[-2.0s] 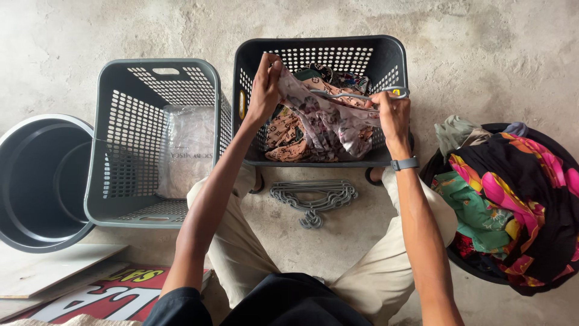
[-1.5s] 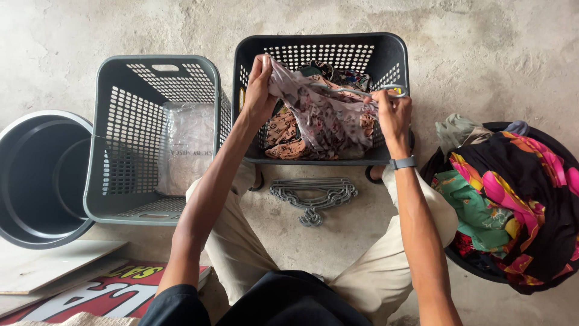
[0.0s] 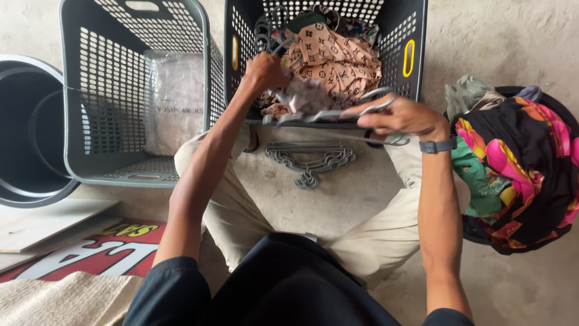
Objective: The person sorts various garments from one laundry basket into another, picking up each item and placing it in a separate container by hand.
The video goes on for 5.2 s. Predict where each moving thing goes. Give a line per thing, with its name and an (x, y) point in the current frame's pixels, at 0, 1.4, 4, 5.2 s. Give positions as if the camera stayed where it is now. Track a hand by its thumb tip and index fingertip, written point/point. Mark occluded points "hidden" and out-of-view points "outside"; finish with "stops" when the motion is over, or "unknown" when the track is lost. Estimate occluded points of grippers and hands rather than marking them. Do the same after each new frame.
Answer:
pale pink floral garment: (303, 95) (318, 90) (349, 56) (434, 112)
gray plastic hanger: (339, 122) (308, 152) hidden hidden
left hand: (277, 79)/(271, 75) (301, 77)/(291, 70) outside (362, 84)/(371, 84)
right hand: (366, 116)/(352, 113) (305, 171)/(307, 168) (382, 70)/(353, 65) (505, 123)/(483, 104)

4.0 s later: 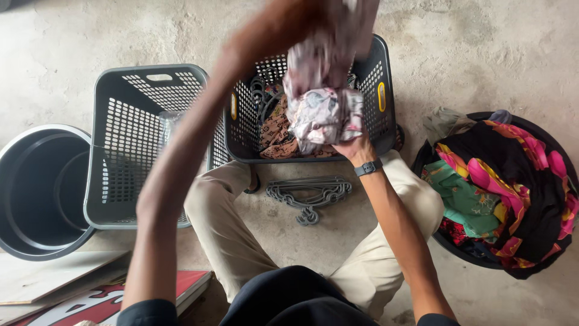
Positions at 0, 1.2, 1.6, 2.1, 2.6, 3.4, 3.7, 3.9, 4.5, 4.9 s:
pale pink floral garment: (326, 91) (410, 130) (503, 180) (503, 188) (514, 186) stops
peach monogram garment: (279, 131) (279, 131) (279, 131) (279, 131) (279, 131) (312, 109) (309, 102) (294, 116) (303, 125) (305, 116)
gray plastic hanger: hidden hidden hidden hidden hidden (272, 110) (298, 93) (318, 87) (331, 103) (342, 94)
left hand: (311, 35)/(304, 40) (343, 114)/(353, 114) (458, 118)/(463, 128) (458, 155)/(451, 162) (320, 134)/(316, 135) (277, 124)/(272, 121) (289, 104)/(290, 107) (309, 90)/(303, 95) (294, 121)/(294, 107) (289, 110)/(280, 111)
right hand: (357, 100)/(332, 98) (465, 129)/(445, 116) (573, 224)/outside (553, 222)/(566, 222) (407, 138)/(407, 130) (327, 157)/(331, 154) (323, 145)/(326, 138) (316, 111)/(330, 93) (338, 102)/(340, 109) (353, 88)/(350, 91)

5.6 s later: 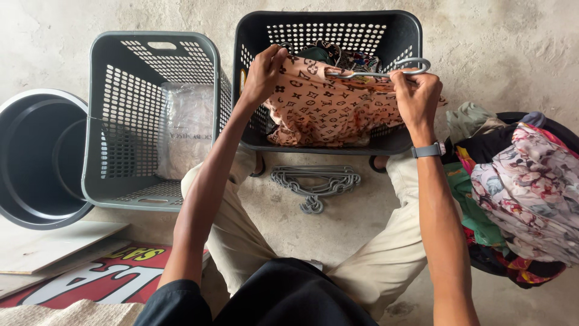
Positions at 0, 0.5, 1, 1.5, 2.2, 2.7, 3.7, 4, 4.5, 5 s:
peach monogram garment: (330, 107) (333, 104) (327, 113) (331, 111) (335, 105) (324, 101) (349, 99) (355, 99) (342, 98) (331, 94)
gray plastic hanger: (375, 74) (380, 69) (348, 79) (353, 80) (364, 71) (356, 76) (393, 79) (404, 77) (383, 72) (354, 83)
left hand: (285, 51)/(279, 66) (319, 96)/(290, 60) (300, 62)/(289, 57) (298, 63)/(298, 64) (324, 81)/(307, 69) (366, 137)/(359, 114) (354, 152)/(366, 144) (345, 149)/(369, 141) (350, 136)/(358, 118) (335, 90)/(321, 83)
right hand: (396, 72)/(391, 75) (399, 71)/(390, 74) (359, 85)/(358, 79) (364, 84)/(364, 77) (375, 79)/(371, 72) (359, 89)/(351, 85) (395, 72)/(387, 67) (406, 66)/(397, 70) (382, 70)/(377, 68) (352, 86)/(348, 88)

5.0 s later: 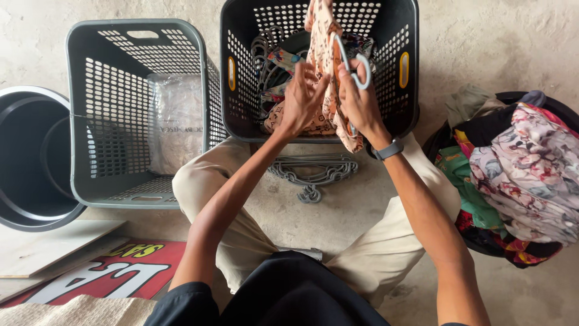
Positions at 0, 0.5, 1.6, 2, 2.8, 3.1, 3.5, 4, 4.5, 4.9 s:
peach monogram garment: (321, 81) (306, 100) (333, 75) (334, 79) (295, 103) (301, 103) (304, 102) (305, 102) (305, 100) (308, 93)
gray plastic hanger: (346, 68) (327, 81) (373, 76) (370, 84) (360, 121) (345, 131) (311, 171) (309, 166) (308, 165) hidden
left hand: (327, 77)/(313, 70) (313, 60)/(303, 45) (344, 138)/(334, 138) (318, 105)/(324, 106) (269, 53)/(275, 54) (275, 54)/(281, 56) (297, 53)/(300, 60) (300, 56)/(301, 63) (302, 58)/(301, 66) (290, 31)/(302, 40)
right hand: (344, 71)/(340, 74) (325, 88)/(327, 86) (375, 63)/(379, 68) (382, 55)/(385, 64) (349, 119)/(353, 122) (365, 123)/(362, 127) (324, 170)/(316, 174) (305, 178)/(306, 178) (313, 177)/(312, 176) (304, 157)/(320, 154)

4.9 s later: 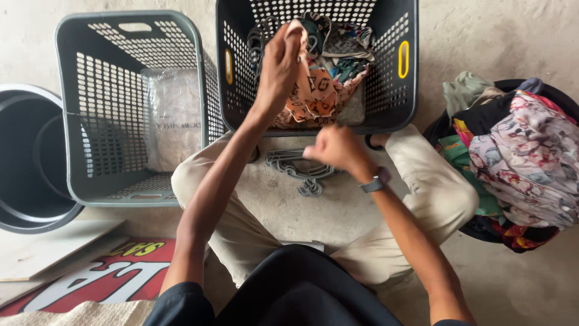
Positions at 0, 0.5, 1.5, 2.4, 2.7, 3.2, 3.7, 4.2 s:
peach monogram garment: (314, 91) (361, 51) (380, 54) (399, 79) (401, 97) (578, 203) (550, 163) (556, 162)
left hand: (296, 27)/(307, 36) outside (310, 105)/(303, 77) outside unknown
right hand: (309, 155)/(325, 152) (340, 78)/(337, 65) outside (414, 56)/(403, 47) (425, 117)/(416, 109) outside (554, 199)/(567, 198) (465, 104)/(476, 87)

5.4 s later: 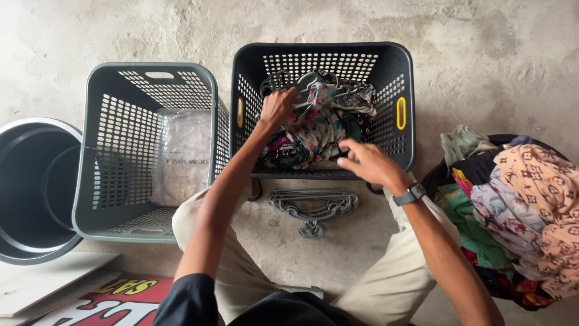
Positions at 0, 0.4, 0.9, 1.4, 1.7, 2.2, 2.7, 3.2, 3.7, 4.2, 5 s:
bright multicolor floral garment: (317, 127) (326, 149) (326, 149) (305, 130) (351, 145) (357, 166) (296, 118) (294, 112) (321, 105) (327, 117) (448, 170)
gray plastic hanger: (318, 93) (340, 112) (338, 117) (335, 112) (374, 88) (411, 105) (315, 204) (311, 201) hidden hidden hidden
left hand: (297, 99)/(293, 96) (323, 114)/(321, 109) (320, 114)/(307, 108) (269, 75)/(270, 78) (332, 156)/(329, 106) (346, 165)/(344, 163) (298, 87)/(303, 98) (291, 80)/(304, 75) (295, 37)/(300, 61) (325, 26)/(324, 26) (415, 107)/(402, 92)
right hand: (340, 161)/(343, 142) (331, 121)/(340, 108) (351, 124)/(346, 128) (363, 124)/(355, 118) (403, 109)/(389, 102) (449, 106)/(445, 82) (334, 206)/(323, 200) (314, 216)/(301, 205) (305, 166)/(328, 155) (346, 142)/(350, 138) (523, 193)/(518, 183)

